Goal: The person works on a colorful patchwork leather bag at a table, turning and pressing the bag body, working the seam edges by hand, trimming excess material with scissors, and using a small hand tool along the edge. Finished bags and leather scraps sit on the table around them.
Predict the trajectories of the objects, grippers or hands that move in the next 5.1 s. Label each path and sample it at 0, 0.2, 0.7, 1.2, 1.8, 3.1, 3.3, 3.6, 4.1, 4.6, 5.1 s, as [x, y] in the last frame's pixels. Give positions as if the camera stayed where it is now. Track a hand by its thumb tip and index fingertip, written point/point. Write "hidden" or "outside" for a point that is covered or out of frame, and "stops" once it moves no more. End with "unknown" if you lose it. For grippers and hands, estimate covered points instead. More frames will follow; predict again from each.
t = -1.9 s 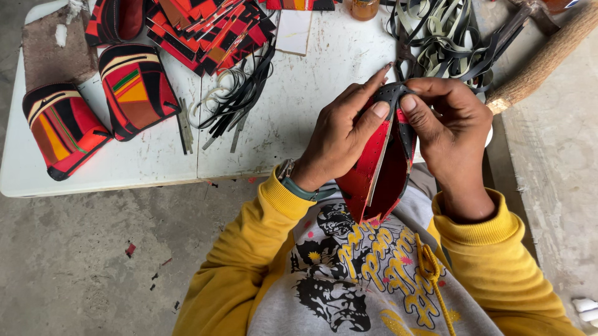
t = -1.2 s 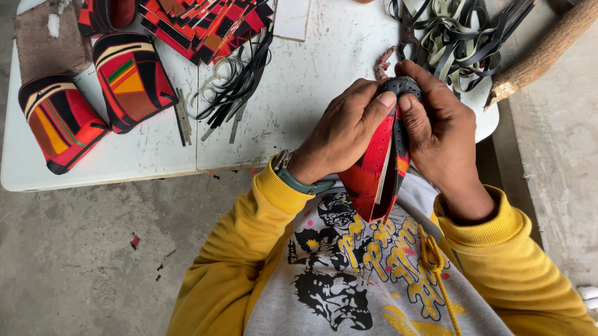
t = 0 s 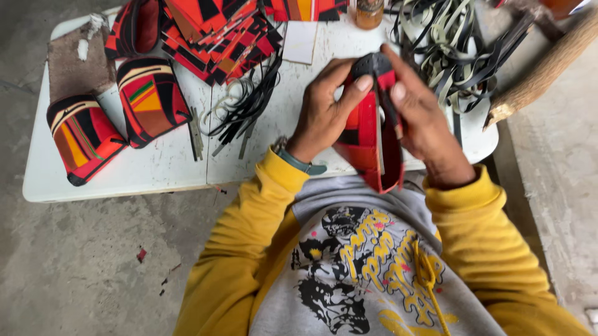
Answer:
red and black patchwork leather bag with punched seam: [372, 123] [373, 129] [379, 143] [379, 149] [377, 153] [372, 126] [368, 109] [370, 100] [371, 97] [363, 88] [363, 91]
left hand: [368, 78]/[371, 57] [367, 87]/[373, 64] [376, 100]/[389, 82] [374, 102]/[380, 79] [376, 110]/[374, 78] [374, 94]/[369, 65] [364, 120]/[344, 64] [364, 117]/[343, 62] [364, 108]/[351, 49] [357, 62]/[357, 41] [356, 71]/[356, 51]
right hand: [393, 87]/[384, 50] [390, 95]/[383, 58] [400, 101]/[394, 75] [390, 115]/[397, 77] [385, 119]/[399, 81] [367, 157]/[407, 82] [372, 143]/[396, 69] [382, 114]/[395, 61] [387, 87]/[390, 56] [377, 75]/[379, 49] [370, 76]/[376, 53]

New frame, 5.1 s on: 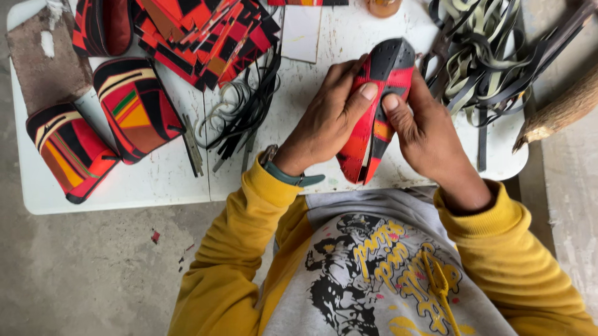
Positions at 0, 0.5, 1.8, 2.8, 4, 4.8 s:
red and black patchwork leather bag with punched seam: [377, 110] [374, 115] [371, 113] [372, 105] [363, 94] [368, 93]
left hand: [369, 88]/[368, 55] [370, 99]/[367, 60] [361, 136]/[351, 75] [370, 133]/[359, 76] [363, 153]/[352, 70] [366, 163]/[353, 69]
right hand: [386, 97]/[394, 61] [383, 101]/[394, 64] [382, 140]/[392, 67] [382, 152]/[393, 62] [374, 152]/[385, 54] [377, 161]/[408, 59]

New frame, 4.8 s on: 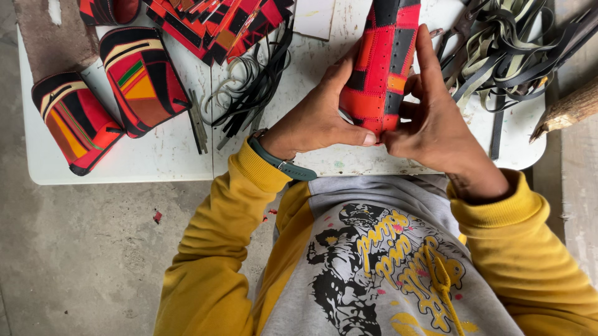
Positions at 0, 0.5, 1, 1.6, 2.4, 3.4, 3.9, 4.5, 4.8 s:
red and black patchwork leather bag with punched seam: [381, 65] [377, 68] [381, 76] [363, 115] [354, 106] [359, 95] [357, 94] [369, 72] [373, 66]
left hand: [374, 141]/[367, 40] [367, 121]/[375, 59] [380, 76]/[370, 62] [345, 128]/[307, 58] [410, 152]/[409, 103] [387, 125]/[406, 83] [392, 135]/[400, 92] [404, 100]/[421, 59] [413, 86]/[437, 37]
right hand: [386, 140]/[427, 29] [397, 120]/[407, 40] [385, 111]/[390, 46] [384, 153]/[395, 100] [420, 151]/[432, 106] [415, 121]/[414, 96] [407, 129]/[410, 103] [437, 94]/[435, 68] [438, 86]/[441, 53]

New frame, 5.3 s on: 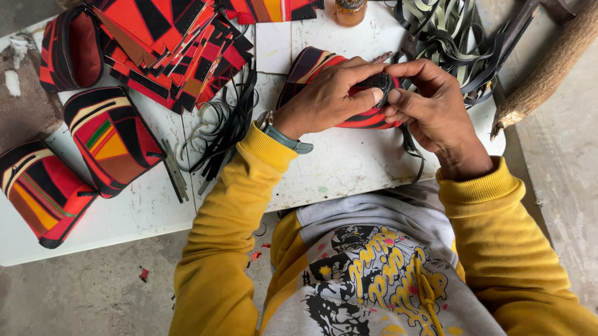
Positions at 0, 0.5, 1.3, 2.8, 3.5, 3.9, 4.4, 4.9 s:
red and black patchwork leather bag with punched seam: [338, 90] [341, 90] [338, 89] [331, 103] [330, 100] [332, 100] [335, 118] [328, 115]
left hand: [374, 95]/[382, 61] [368, 98]/[384, 60] [375, 106]/[383, 56] [363, 150]/[376, 100] [362, 145]/[376, 98] [364, 142]/[376, 87] [369, 129]/[378, 84] [376, 130]/[374, 90]
right hand: [395, 91]/[394, 72] [392, 94]/[393, 70] [381, 98]/[391, 74] [377, 149]/[383, 111] [377, 145]/[381, 108] [365, 146]/[374, 118] [388, 119]/[383, 98] [389, 123]/[386, 102]

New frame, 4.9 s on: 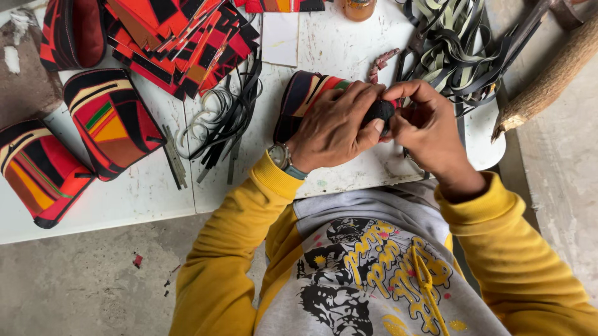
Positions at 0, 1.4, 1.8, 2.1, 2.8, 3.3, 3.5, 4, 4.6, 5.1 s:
red and black patchwork leather bag with punched seam: [332, 107] [343, 107] [342, 102] [341, 98] [338, 88] [305, 86] [316, 97] [326, 119] [323, 136] [320, 137]
tangled bunch of black and grey leather strips: [453, 51] [453, 51] [445, 54] [458, 67] [450, 28] [456, 37] [452, 30] stops
left hand: [379, 125]/[379, 85] [366, 108]/[361, 75] unknown
right hand: [392, 119]/[390, 98] [402, 130]/[419, 88] [407, 89]/[413, 85] [417, 123]/[450, 60] [423, 85]/[424, 77] [511, 116]/[518, 98] [552, 116]/[546, 89] [399, 104]/[394, 90] [390, 124]/[379, 114] [353, 163]/[345, 112]

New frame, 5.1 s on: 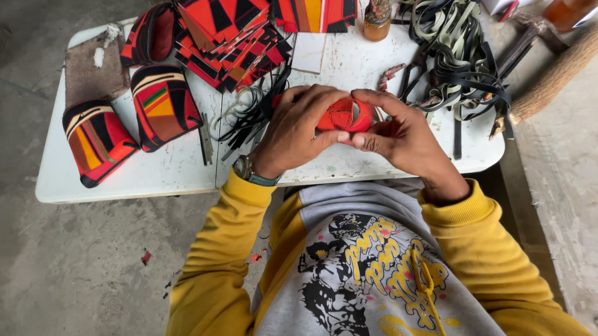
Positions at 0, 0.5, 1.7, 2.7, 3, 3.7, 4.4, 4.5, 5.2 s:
red and black patchwork leather bag with punched seam: [332, 114] [342, 129] [295, 26] [291, 57] [296, 61] [296, 67] [311, 62] stops
left hand: [346, 137]/[346, 90] [332, 137]/[340, 105] [301, 56]/[300, 27] [309, 71]/[309, 47] [313, 74]/[313, 50] [309, 81]/[309, 64] [309, 62]/[308, 40] [310, 61]/[308, 40] [302, 69]/[304, 27]
right hand: [358, 140]/[355, 97] [358, 143]/[352, 117] [324, 61]/[314, 35] [330, 71]/[321, 59] [327, 74]/[320, 60] [315, 79]/[315, 68] [323, 62]/[319, 43] [323, 62]/[319, 44] [325, 69]/[319, 43]

